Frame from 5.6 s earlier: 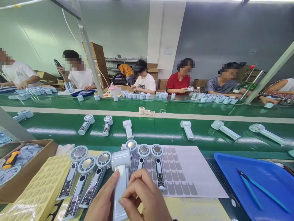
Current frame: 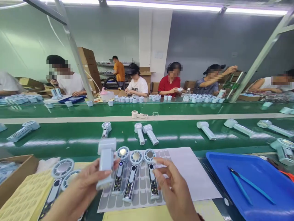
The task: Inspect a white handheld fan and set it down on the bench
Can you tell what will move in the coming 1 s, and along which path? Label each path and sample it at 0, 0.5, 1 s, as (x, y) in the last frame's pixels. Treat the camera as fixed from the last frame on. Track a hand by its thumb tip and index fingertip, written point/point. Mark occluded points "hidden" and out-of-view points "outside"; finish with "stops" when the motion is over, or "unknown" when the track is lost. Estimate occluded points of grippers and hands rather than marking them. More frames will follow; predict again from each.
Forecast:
pale blue-white handheld fan: (106, 162) (121, 134) (125, 135)
left hand: (114, 168)/(115, 156) (126, 129)/(124, 130) (114, 129)/(111, 129)
right hand: (158, 170)/(154, 164) (172, 153)/(166, 146) (171, 152)/(164, 145)

